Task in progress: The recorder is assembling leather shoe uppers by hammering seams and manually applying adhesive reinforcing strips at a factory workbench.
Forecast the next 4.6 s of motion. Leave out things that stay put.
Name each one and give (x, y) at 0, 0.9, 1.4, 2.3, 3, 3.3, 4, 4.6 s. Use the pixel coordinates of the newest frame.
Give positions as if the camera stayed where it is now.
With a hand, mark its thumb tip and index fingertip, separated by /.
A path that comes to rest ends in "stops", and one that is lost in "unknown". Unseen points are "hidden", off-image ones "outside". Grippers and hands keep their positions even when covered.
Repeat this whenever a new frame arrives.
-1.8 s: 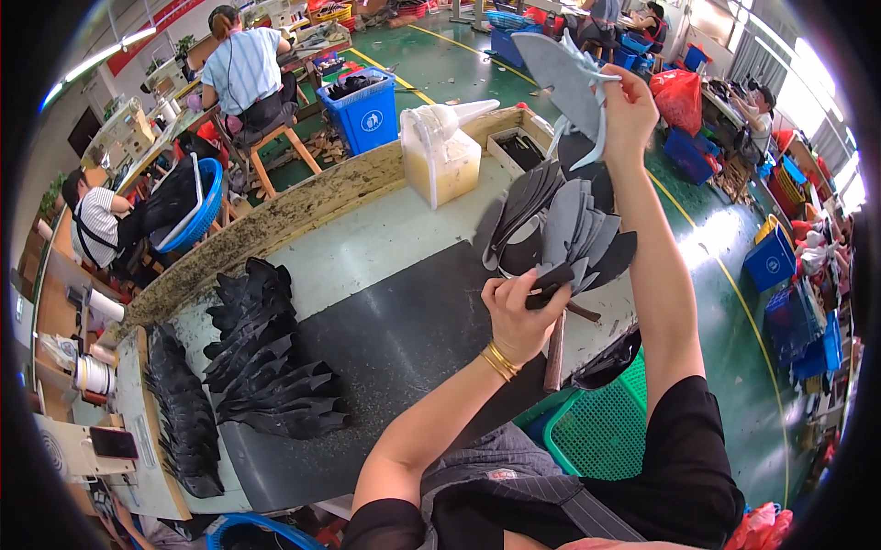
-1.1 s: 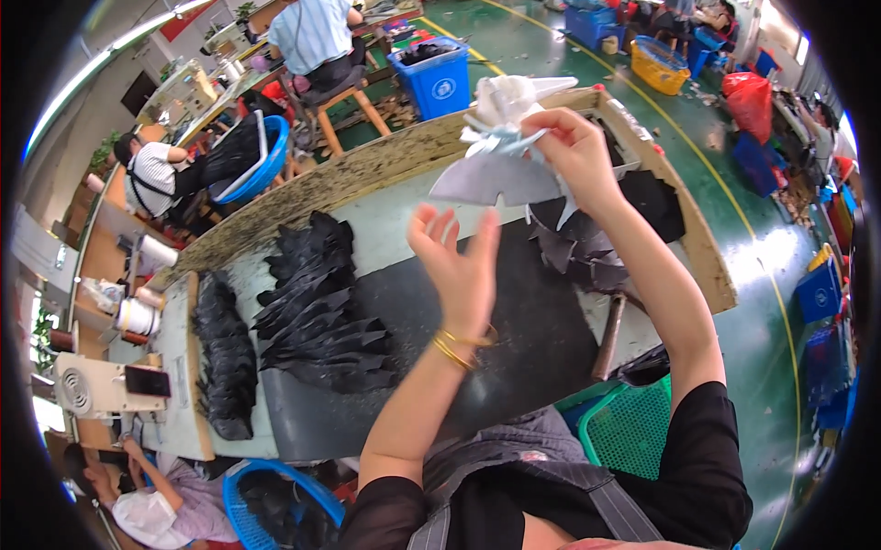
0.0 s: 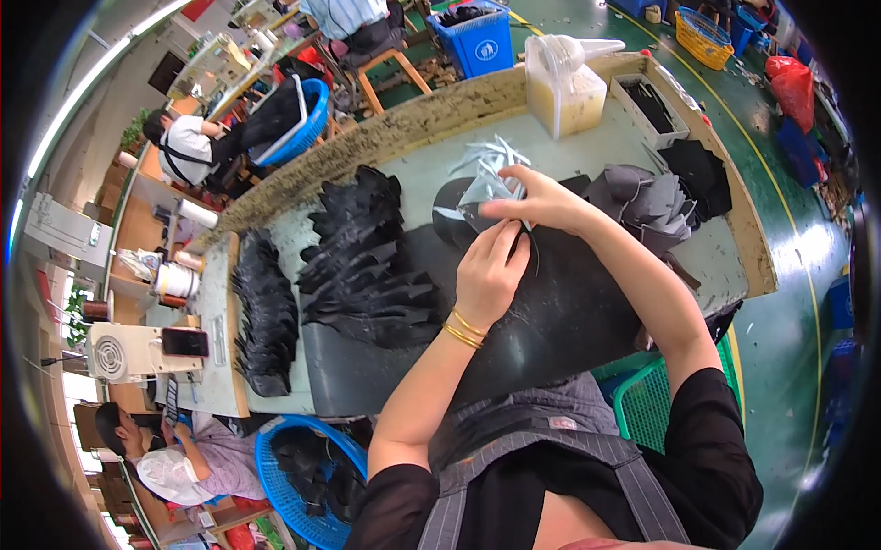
gray crescent reinforcement piece: (464, 216) (504, 220) (488, 246) (629, 262) (602, 333) (529, 328) (402, 266) (521, 330)
gray crescent reinforcement piece: (504, 239) (563, 268) (571, 295) (603, 255) stops
stack of black leather uppers: (365, 261) (365, 261) (365, 261) (365, 261) (365, 261) (360, 236) (365, 227) (365, 227)
black leather shoe upper: hidden hidden hidden hidden (398, 327) (388, 266) (382, 365) (415, 363)
pale blue curved strip: hidden (497, 242) (511, 258) (514, 216) hidden hidden hidden hidden
left hand: (517, 249)/(523, 235) (494, 229)/(463, 198) (492, 225)/(483, 232) (496, 195)/(509, 193) (399, 348)/(386, 317) (389, 287)/(376, 255) (378, 367)/(379, 345) (438, 407)/(421, 377)
right hand: (495, 195)/(500, 178) (518, 253)/(507, 234) (535, 278)/(532, 263) (621, 228)/(611, 216) (595, 284)/(578, 268) (539, 260)/(512, 287) (382, 211)/(377, 245) (527, 303)/(522, 287)

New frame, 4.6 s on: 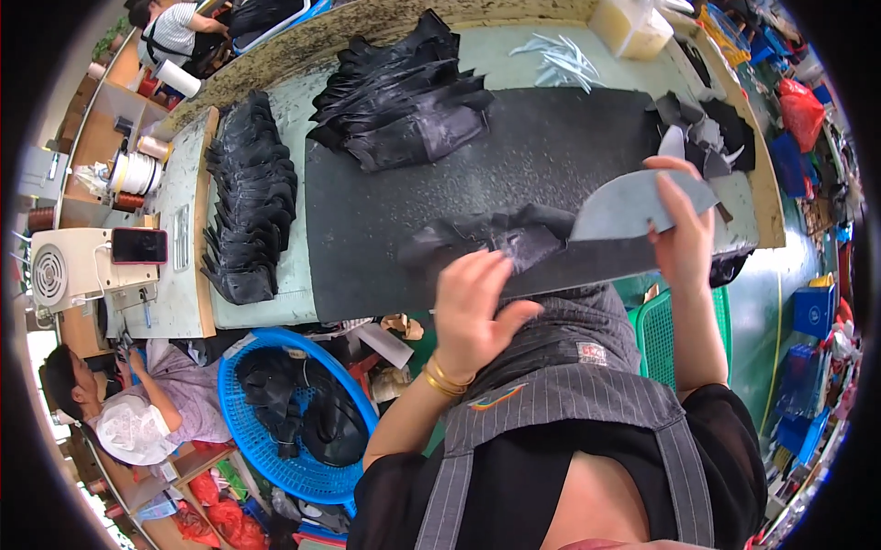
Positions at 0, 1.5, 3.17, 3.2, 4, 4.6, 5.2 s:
gray crescent reinforcement piece: (640, 205) (555, 253) (525, 218) (526, 213) (532, 263) (530, 269) (529, 260)
black leather shoe upper: (493, 241) (501, 234) (504, 225) (508, 223) (530, 232) stops
left hand: (523, 298)/(503, 258) (499, 317)/(485, 313) (506, 273)/(512, 226) (507, 267)/(514, 224) (516, 289)/(529, 256) (541, 302)/(548, 275) (545, 263)/(535, 257)
right hand: (656, 174)/(642, 160) (574, 249)/(569, 241) (526, 266)/(522, 232) (529, 267)/(524, 232) (571, 284)/(563, 274) (582, 298)/(577, 279) (566, 267)/(562, 261)

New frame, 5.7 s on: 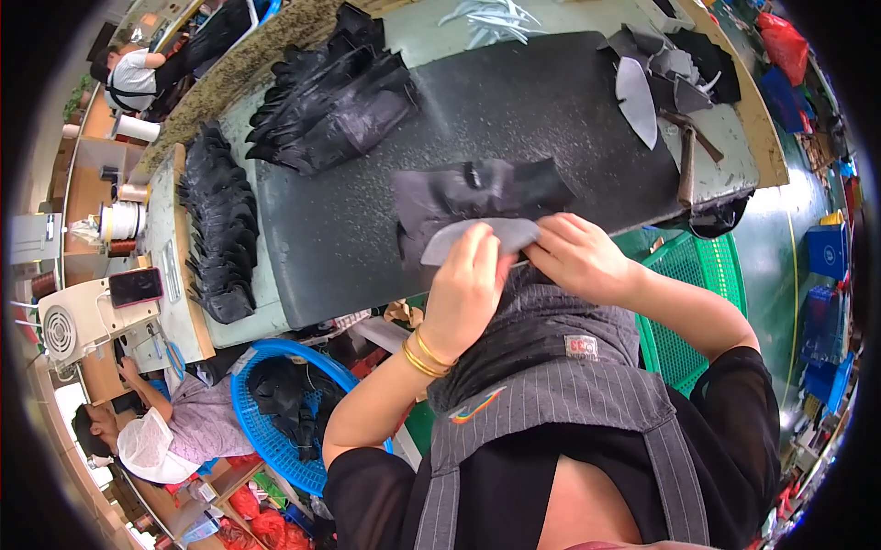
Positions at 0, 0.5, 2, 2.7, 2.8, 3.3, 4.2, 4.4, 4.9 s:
gray crescent reinforcement piece: (480, 238) (483, 236) hidden (504, 269) (504, 267) (513, 257) (529, 251) (509, 258) hidden
black leather shoe upper: (482, 206) (490, 201) (493, 207) (501, 221) (500, 221) (501, 219) (493, 217) (504, 222) (490, 245)
pale blue curved strip: hidden hidden (489, 240) (504, 249) (505, 246) (514, 237) (513, 230) (505, 236) hidden
left hand: (504, 262)/(498, 243) (489, 276)/(497, 248) (476, 292)/(481, 262) (485, 299)/(487, 277) (486, 300)/(487, 280) (523, 297)/(505, 255) (529, 296)/(512, 235) (485, 236)/(480, 189) (465, 263)/(470, 239)
right hand: (546, 275)/(539, 254) (548, 273)/(540, 246) (492, 241)/(490, 230) (499, 251)/(499, 242) (510, 251)/(508, 241) (527, 243)/(533, 233) (533, 221)/(505, 165) (525, 227)/(513, 197) (526, 261)/(504, 226)

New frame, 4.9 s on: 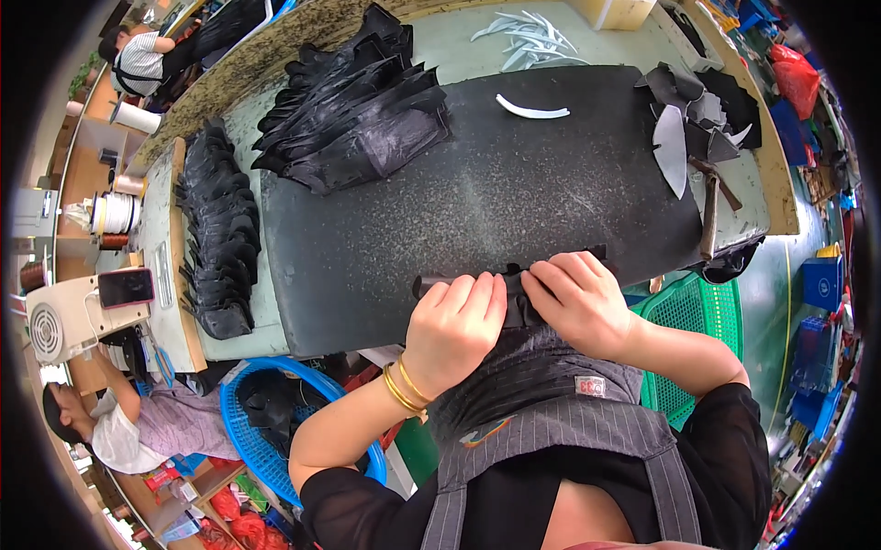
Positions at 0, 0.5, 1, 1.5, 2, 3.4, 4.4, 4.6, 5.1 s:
left hand: (486, 308)/(493, 283) (485, 305)/(494, 278) (493, 317)/(507, 297) (516, 334)/(517, 310) (551, 313)/(552, 289) (531, 328)/(538, 299) (471, 326)/(468, 293) (491, 326)/(478, 293) (445, 273)/(444, 290)
right hand: (548, 309)/(530, 273) (547, 306)/(523, 275) (560, 317)/(533, 298) (562, 326)/(547, 304) (600, 269)/(600, 294) (570, 319)/(554, 288) (488, 300)/(501, 292) (498, 280)/(508, 283) (491, 319)/(489, 300)

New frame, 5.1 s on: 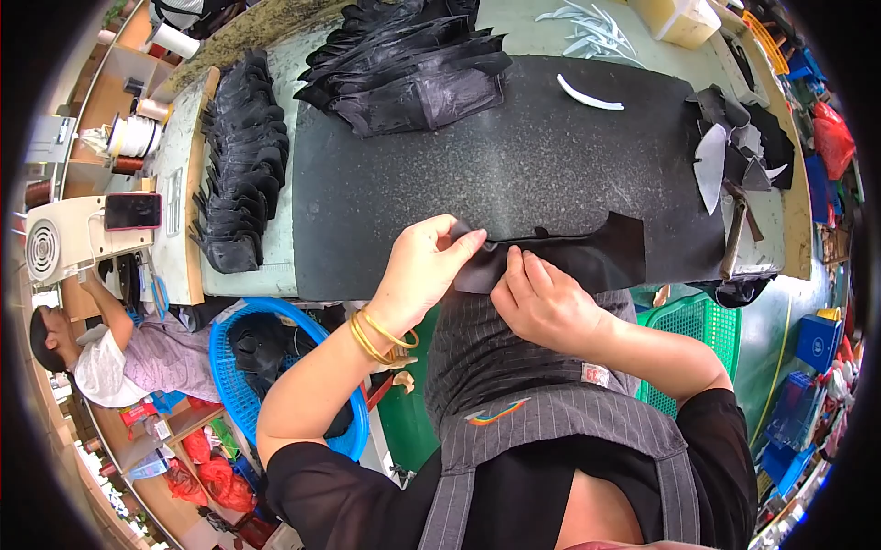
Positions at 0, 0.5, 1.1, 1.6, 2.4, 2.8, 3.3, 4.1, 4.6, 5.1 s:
black leather shoe upper: (544, 258) (538, 256) (541, 257) (549, 257) (547, 250) (548, 252) (549, 255) (541, 256) (487, 233) (273, 202)
black leather shoe upper: (420, 103) (420, 103) (420, 103) (420, 103) (420, 103) (420, 103) (420, 103) (420, 103) (420, 103) (394, 101)
left hand: (480, 237)/(475, 254) (486, 245)/(475, 247) (483, 243)/(473, 237) (460, 246)/(458, 229) (513, 294)/(526, 268) (526, 309)/(534, 271) (537, 297)/(544, 269) (511, 293)/(533, 264) (434, 273)/(448, 253) (400, 164)/(411, 116)
right hand: (515, 293)/(517, 273) (514, 290)/(503, 258) (519, 296)/(506, 260) (509, 298)/(501, 256) (558, 300)/(541, 274) (564, 309)/(550, 281) (569, 297)/(568, 283) (557, 314)/(540, 283) (545, 253)/(542, 228) (448, 119)/(439, 79)

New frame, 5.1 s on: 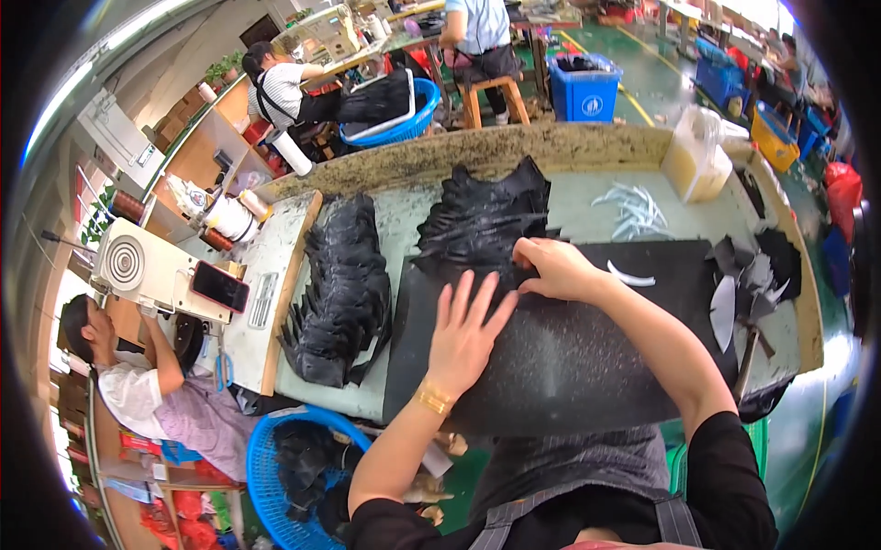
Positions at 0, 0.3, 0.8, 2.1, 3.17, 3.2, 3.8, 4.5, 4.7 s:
gray crescent reinforcement piece: (723, 312) (723, 312) (723, 312) (607, 396) (579, 397) (578, 397) (593, 380) (594, 406) (586, 410)
black leather shoe upper: (482, 275) (544, 340) (590, 342) (577, 363) (577, 363) (577, 363) (577, 363) (596, 376) (599, 379)
left hand: (483, 328)/(497, 293) (518, 354)/(531, 323) (553, 366)/(574, 339) (573, 402)/(580, 386) (544, 401)/(548, 391) (543, 401)/(547, 391) (563, 414)/(586, 384) (569, 430)/(585, 403) (573, 435)/(589, 402)
right hand: (522, 295)/(517, 261) (519, 260)/(516, 251) (597, 288)/(543, 310) (642, 401)/(636, 380) (589, 394)/(599, 385) (589, 394)/(599, 385) (590, 377)/(593, 374) (608, 430)/(604, 416) (613, 434)/(607, 419)

